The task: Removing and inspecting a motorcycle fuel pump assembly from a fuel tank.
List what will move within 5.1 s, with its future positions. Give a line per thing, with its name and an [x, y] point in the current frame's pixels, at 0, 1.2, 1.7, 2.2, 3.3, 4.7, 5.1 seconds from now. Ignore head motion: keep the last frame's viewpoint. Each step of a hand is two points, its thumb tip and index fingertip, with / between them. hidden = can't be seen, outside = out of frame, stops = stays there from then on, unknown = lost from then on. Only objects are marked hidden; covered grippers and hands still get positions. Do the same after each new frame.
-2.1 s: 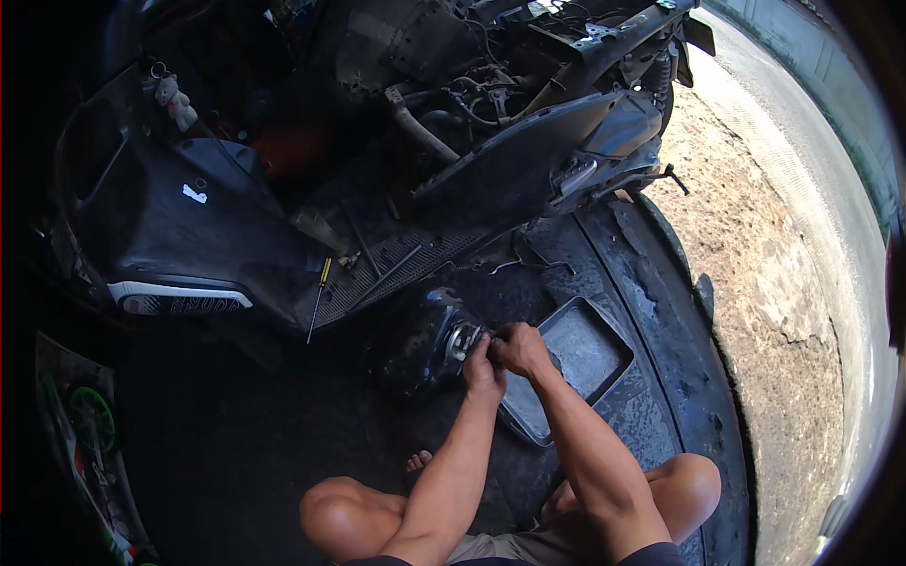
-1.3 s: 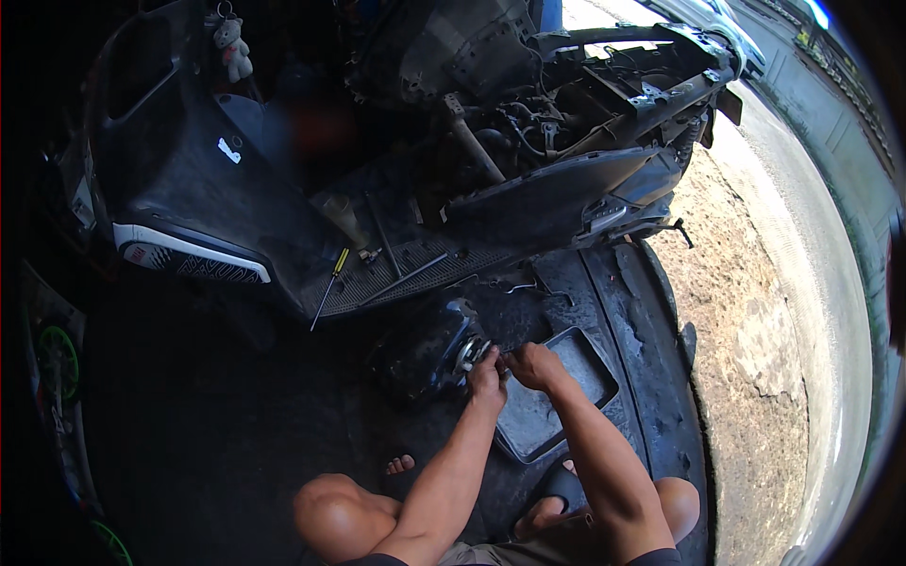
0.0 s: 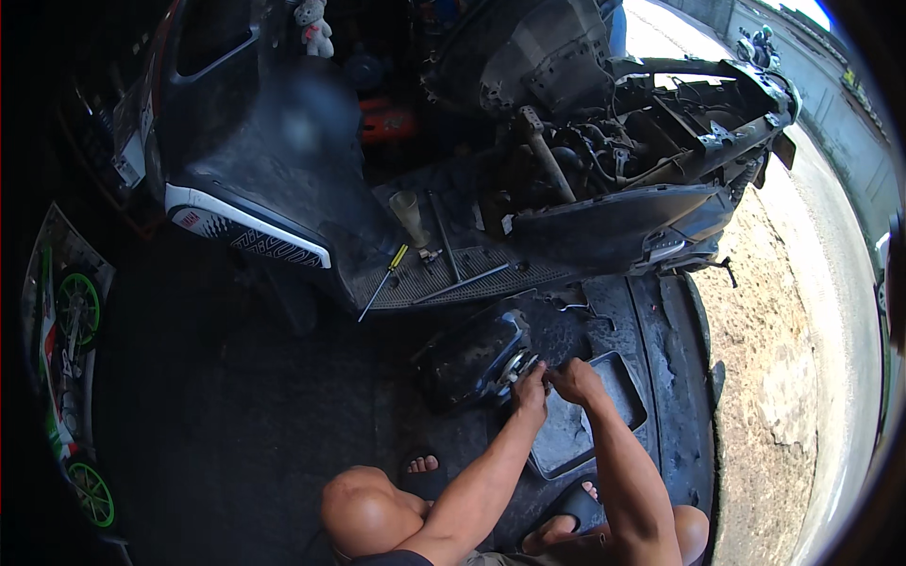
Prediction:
yellow-handled screwdriver: [389, 270] [389, 270] [389, 270] [389, 270] [395, 270] [609, 419] [609, 419]
metal T-handle wrench: [446, 241] [446, 241] [446, 241] [446, 241] [485, 228] [665, 438] [665, 438]
small metal pliers: [551, 375] [544, 378] [576, 409] [571, 424] stops
left hand: [542, 361]/[543, 365] [531, 362]/[535, 361] [544, 401]/[544, 406] [576, 354]/[572, 369] [400, 269]/[392, 266] [461, 340]/[458, 316] [469, 343]/[466, 311]
right hand: [546, 374]/[562, 380] [547, 376]/[562, 375] [553, 429]/[559, 435] [587, 385]/[588, 386] [515, 275]/[526, 289] [510, 365]/[536, 359] [487, 361]/[525, 349]

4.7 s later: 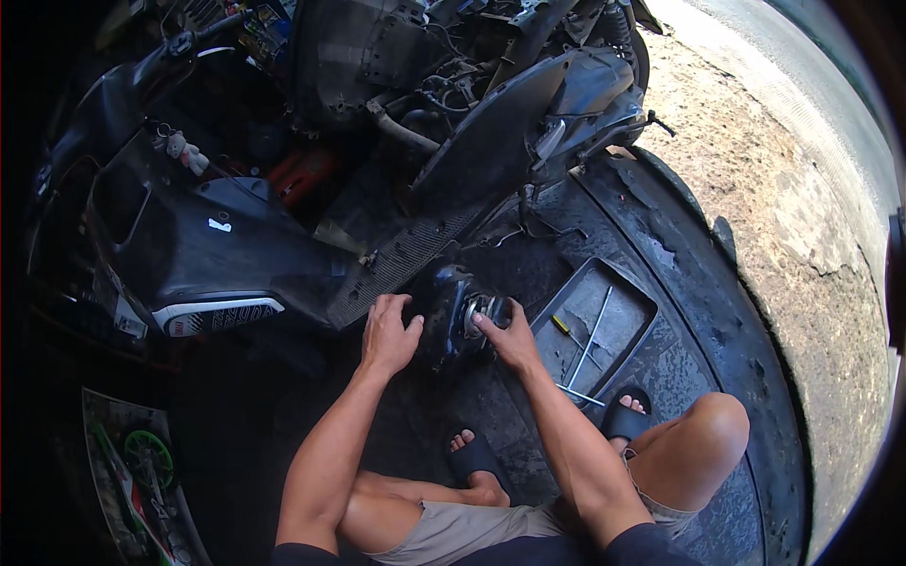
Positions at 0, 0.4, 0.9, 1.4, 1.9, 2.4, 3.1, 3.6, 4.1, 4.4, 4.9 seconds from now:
metal retaining ring: [474, 314] [474, 314] [482, 310] [484, 302] [560, 319] [617, 331] stops
right hand: [480, 318]/[512, 300] [460, 323]/[500, 297] [461, 322]/[500, 298] [469, 307]/[504, 295] [565, 314]/[592, 324] [472, 308]/[494, 307] [478, 309]/[487, 310] [485, 310]/[490, 309] [492, 306]/[492, 307] stops

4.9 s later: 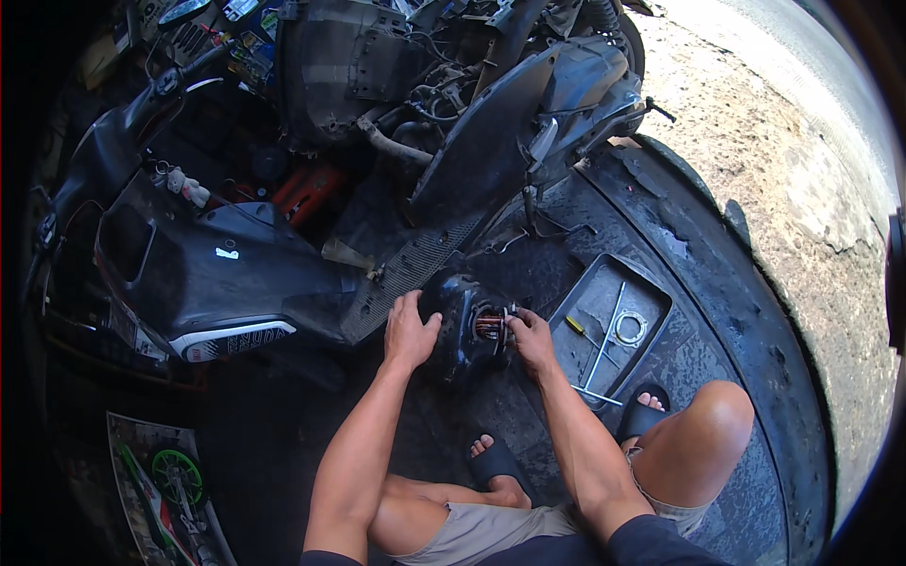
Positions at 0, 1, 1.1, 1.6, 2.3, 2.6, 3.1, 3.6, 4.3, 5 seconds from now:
left hand: [435, 316]/[416, 291] [436, 315]/[416, 290] [435, 314]/[415, 289] [436, 315]/[415, 291] [436, 314]/[415, 289] [437, 313]/[414, 288] [462, 324]/[412, 286] stops
right hand: [507, 315]/[508, 309] [511, 317]/[508, 300] [509, 317]/[505, 305] [492, 330]/[506, 309] [508, 331]/[513, 311] [507, 341]/[515, 310] [506, 344]/[513, 312] [507, 345]/[510, 313] [509, 345]/[508, 308] [511, 335]/[506, 306]

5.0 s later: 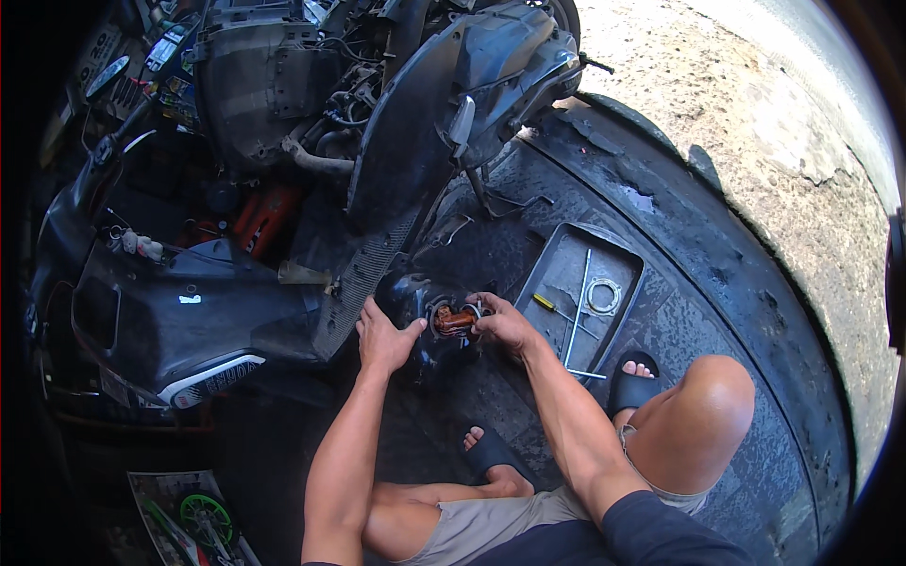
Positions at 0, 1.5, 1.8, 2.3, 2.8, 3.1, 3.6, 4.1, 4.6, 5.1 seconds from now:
right hand: [475, 326]/[467, 296] [489, 331]/[467, 302] [487, 323]/[485, 297] [460, 306]/[476, 309] [462, 313]/[481, 305] [465, 310]/[489, 304] [456, 307]/[460, 323] [462, 308]/[455, 324] stops

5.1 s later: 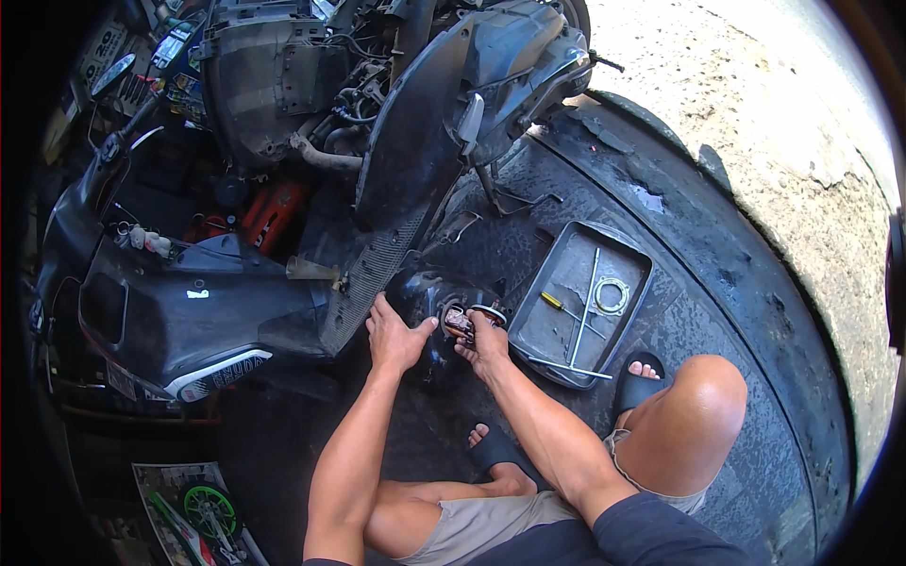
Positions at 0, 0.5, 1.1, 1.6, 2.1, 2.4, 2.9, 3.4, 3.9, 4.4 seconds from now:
orange fuel pump assembly: [463, 324] [462, 324] [459, 323] [460, 321] [469, 321] [473, 320] [479, 320] [482, 312] [481, 301] [509, 316]
right hand: [470, 310]/[464, 318] [471, 315]/[463, 322] [459, 335]/[478, 296] [460, 340]/[472, 314] [471, 336]/[483, 300] [481, 332]/[482, 307] [493, 327]/[492, 303] [494, 314]/[490, 293] [487, 301]/[480, 285] [523, 304]/[495, 304]

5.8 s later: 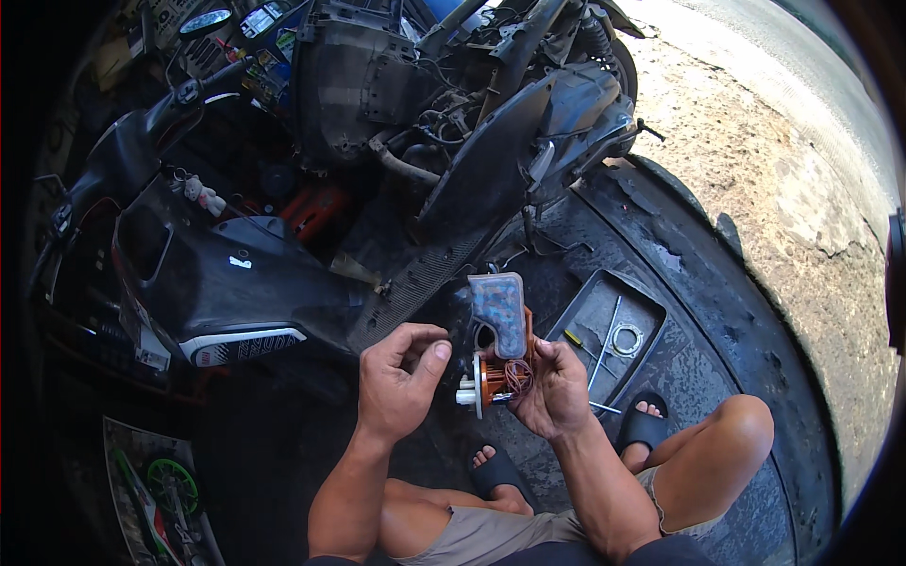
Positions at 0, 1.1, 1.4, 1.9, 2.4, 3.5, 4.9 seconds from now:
orange fuel pump assembly: [503, 351] [491, 358] [490, 368] [467, 351] [476, 351] [484, 338] [446, 348]
left hand: [442, 345]/[441, 335] [487, 422]/[472, 339] [482, 364]/[502, 350] [459, 347]/[476, 333] [470, 351]/[480, 333] [479, 336]/[478, 329] [413, 339]/[461, 310]
right hand: [541, 340]/[497, 326] [548, 342]/[490, 335] [537, 344]/[502, 329] [496, 374]/[500, 357] [493, 381]/[500, 373] [497, 372]/[504, 361] [500, 376]/[508, 367]

